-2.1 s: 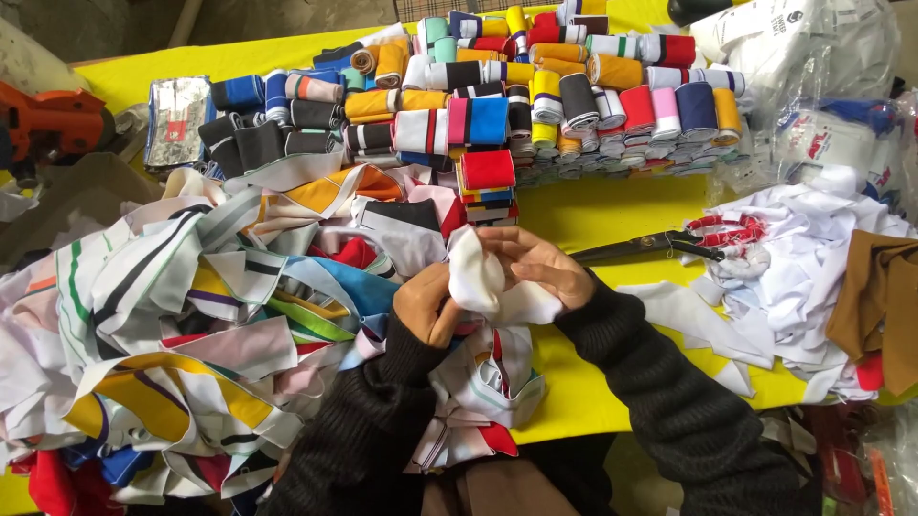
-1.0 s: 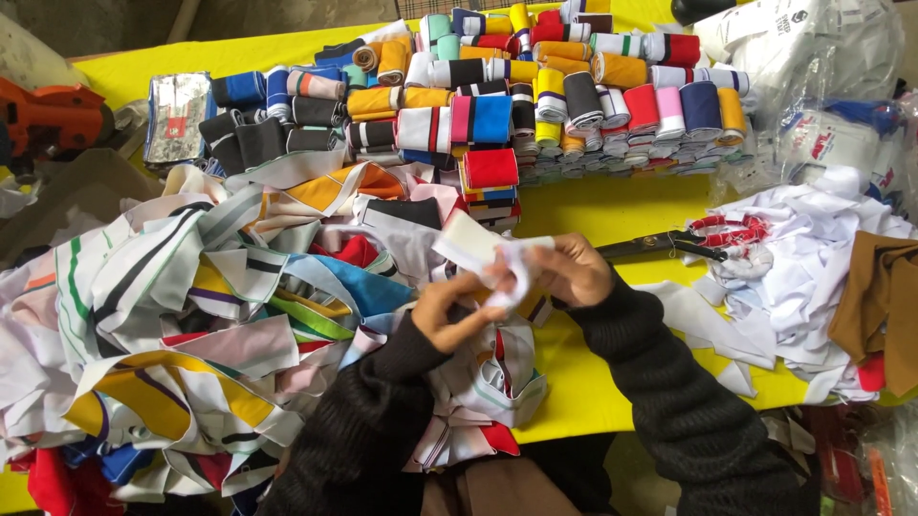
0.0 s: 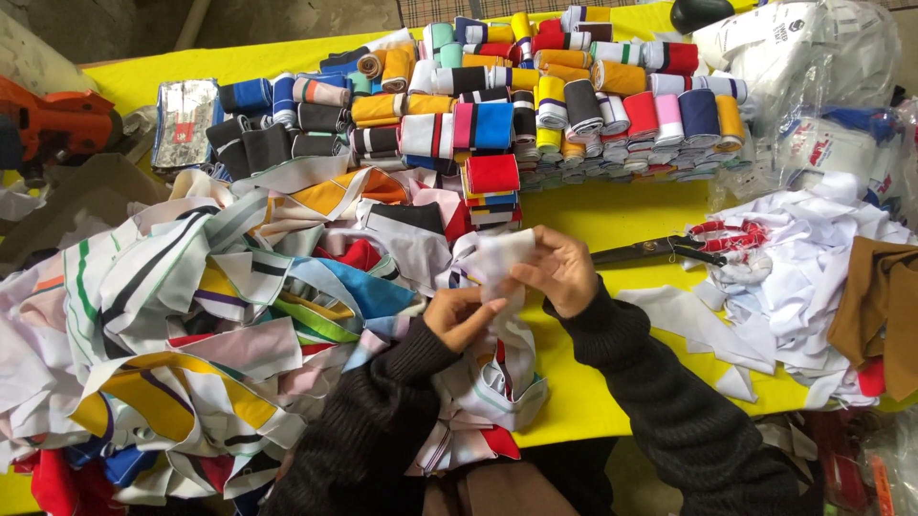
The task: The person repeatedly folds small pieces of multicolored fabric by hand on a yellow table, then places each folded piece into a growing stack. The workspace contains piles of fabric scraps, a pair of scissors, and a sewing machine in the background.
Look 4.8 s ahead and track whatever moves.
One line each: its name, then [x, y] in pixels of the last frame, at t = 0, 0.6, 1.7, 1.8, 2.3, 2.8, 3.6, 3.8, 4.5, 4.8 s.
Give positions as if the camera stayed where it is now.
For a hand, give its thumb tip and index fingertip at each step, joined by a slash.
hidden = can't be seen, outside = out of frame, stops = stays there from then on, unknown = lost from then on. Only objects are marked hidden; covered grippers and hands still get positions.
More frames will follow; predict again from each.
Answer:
white and yellow fabric strip with purple stripe: [499, 262] [474, 275] [471, 265] [472, 262] [468, 262] [461, 263] [467, 263] [465, 261] [463, 264] [460, 252]
left hand: [502, 303]/[501, 317] [465, 271]/[471, 249] [463, 269]/[465, 241] [475, 280]/[473, 241] [462, 269]/[462, 234] [438, 267]/[447, 244] [457, 270]/[462, 239] [464, 275]/[461, 238] [454, 260]/[457, 241] [451, 247]/[452, 230]
right hand: [506, 263]/[514, 250] [483, 284]/[488, 238] [483, 278]/[481, 275] [487, 273]/[487, 270] [472, 298]/[478, 266] [472, 298]/[462, 294] [480, 279]/[481, 259] [481, 274]/[481, 262] [480, 278]/[468, 269] [479, 267]/[464, 264]

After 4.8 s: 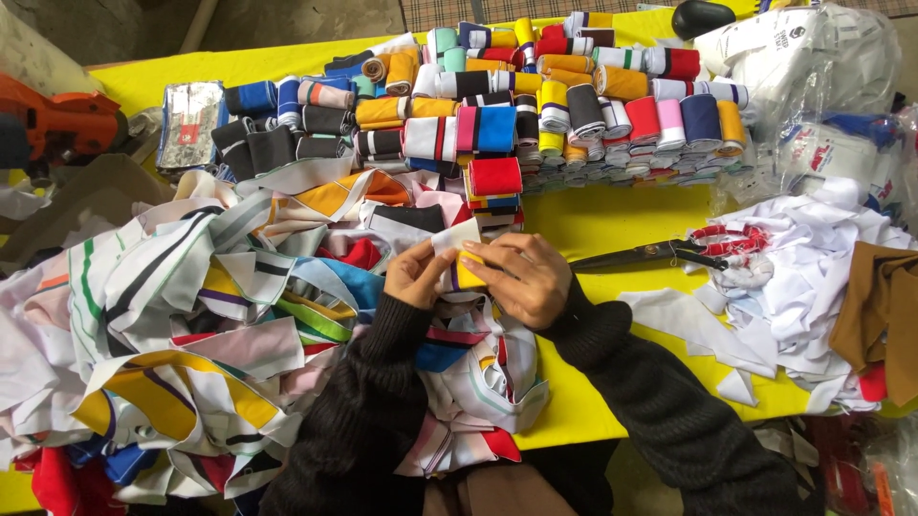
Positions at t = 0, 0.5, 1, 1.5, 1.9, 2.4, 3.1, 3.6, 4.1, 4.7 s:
white and yellow fabric strip with purple stripe: [460, 254] [466, 238] [473, 239] [473, 241] [466, 239] [464, 245] [477, 242] [464, 241] [457, 239] [463, 246]
left hand: [452, 248]/[453, 232] [456, 232]/[455, 212] [461, 236]/[460, 216] [463, 235]/[463, 221] [455, 237]/[453, 221] [449, 242]/[452, 228] [462, 245]/[461, 222] [455, 243]/[443, 216] [450, 241]/[439, 213] [456, 253]/[459, 221]
right hand: [480, 269]/[465, 265] [476, 251]/[467, 242] [482, 239]/[485, 237] [481, 238]/[485, 236] [469, 262]/[472, 236] [476, 265]/[464, 258] [488, 252]/[486, 234] [479, 256]/[484, 244] [467, 270]/[456, 253] [482, 263]/[473, 259]

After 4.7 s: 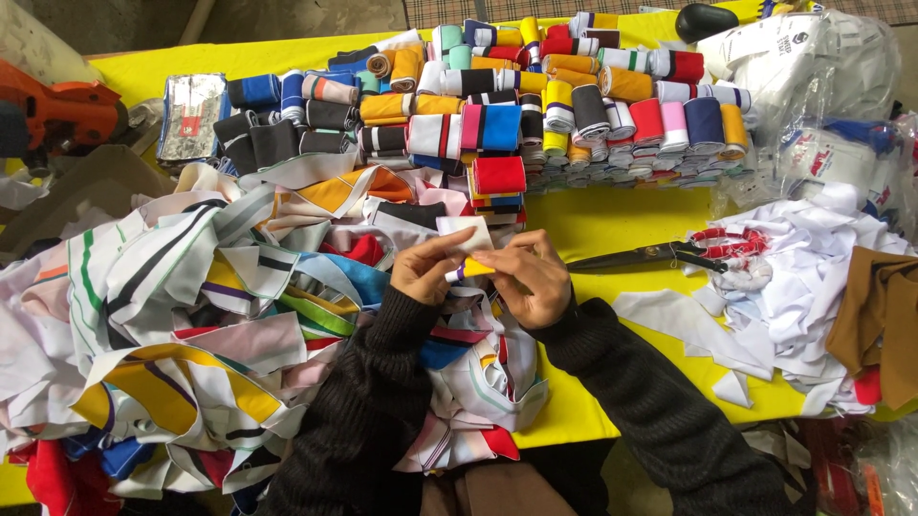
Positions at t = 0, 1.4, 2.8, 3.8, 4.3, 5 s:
left hand: [460, 258]/[464, 225] [459, 248]/[453, 209] [465, 248]/[454, 206] [451, 242]/[451, 214] [488, 270]/[479, 218] [466, 251]/[454, 211]
right hand: [487, 269]/[478, 264] [488, 268]/[467, 258] [472, 279]/[505, 209] [473, 284]/[465, 277] [501, 248]/[494, 240] [469, 274]/[474, 239]

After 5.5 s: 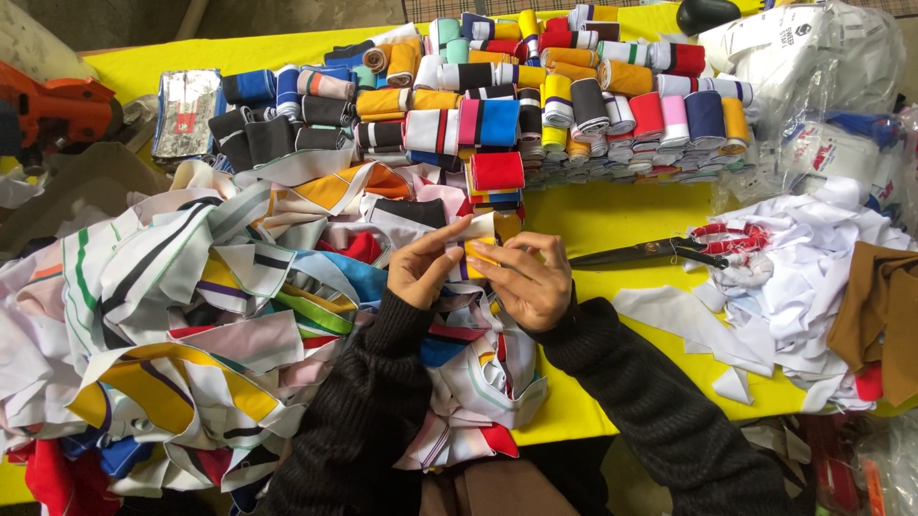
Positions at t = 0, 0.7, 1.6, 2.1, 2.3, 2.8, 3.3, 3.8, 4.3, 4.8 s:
left hand: [462, 245]/[464, 209] [481, 266]/[478, 222] [469, 254]/[458, 214] [457, 250]/[459, 216] [457, 254]/[462, 207] [485, 267]/[477, 219] [484, 257]/[475, 212] [486, 267]/[470, 216] [470, 252]/[456, 210] [471, 257]/[455, 216]
right hand: [482, 267]/[471, 268] [489, 259]/[481, 250] [474, 266]/[484, 224] [482, 264]/[467, 264] [479, 273]/[469, 266] [499, 248]/[489, 236] [492, 253]/[485, 237] [498, 245]/[495, 238] [457, 285]/[490, 215] [486, 267]/[478, 253]

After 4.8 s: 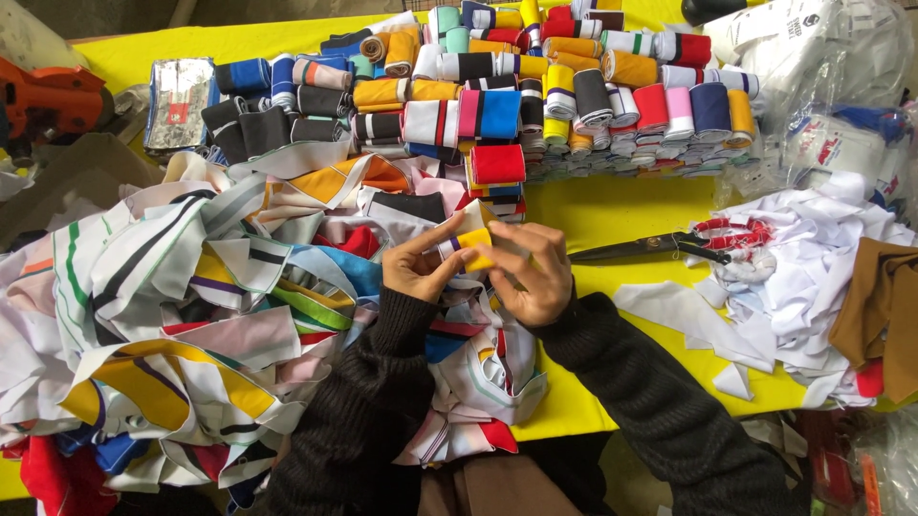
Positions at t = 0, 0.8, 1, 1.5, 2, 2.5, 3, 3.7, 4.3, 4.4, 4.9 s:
left hand: [473, 253]/[457, 211] [461, 252]/[459, 205] [457, 244]/[451, 200] [488, 272]/[475, 210] [463, 245]/[448, 199] [468, 251]/[452, 202] [439, 234]/[445, 199] [457, 254]/[460, 209] [464, 247]/[461, 207] [465, 249]/[460, 207] [464, 246]/[450, 198]
right hand: [488, 263]/[480, 249] [490, 280]/[485, 272] [489, 281]/[482, 272] [495, 248]/[490, 243] [475, 265]/[498, 205] [481, 256]/[465, 235] [488, 252]/[469, 246] [494, 252]/[484, 242] [484, 254]/[466, 233] [483, 253]/[465, 234] [480, 262]/[465, 242]

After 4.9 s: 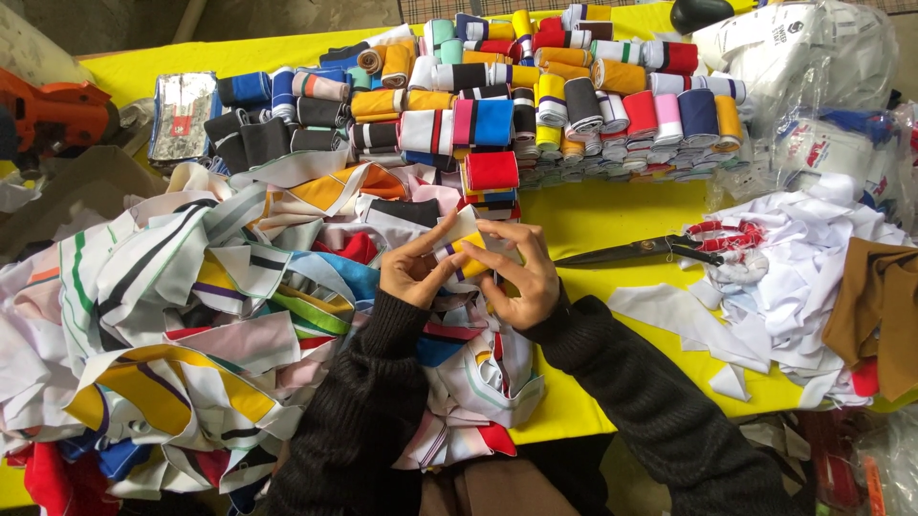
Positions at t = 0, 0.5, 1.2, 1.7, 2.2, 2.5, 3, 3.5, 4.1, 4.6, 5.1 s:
white and yellow fabric strip with purple stripe: [463, 248] [460, 253] [470, 248] [465, 246] [464, 248] [464, 247] [456, 267] [472, 255] [468, 251] stops
left hand: [461, 252]/[448, 205] [454, 258]/[448, 213] [472, 261]/[460, 211] [461, 247]/[448, 205] [463, 250]/[451, 208] [459, 250]/[453, 212] [450, 253]/[446, 212] [473, 266]/[465, 211] [467, 248]/[457, 203] [454, 250]/[445, 209] [454, 254]/[441, 203]
right hand: [477, 267]/[462, 247] [473, 275]/[463, 265] [486, 257]/[475, 234] [454, 294]/[484, 220] [452, 290]/[481, 216] [481, 267]/[465, 260] [467, 289]/[464, 281] [487, 257]/[479, 248] [485, 256]/[480, 244] [474, 268]/[460, 263] [482, 278]/[474, 267]

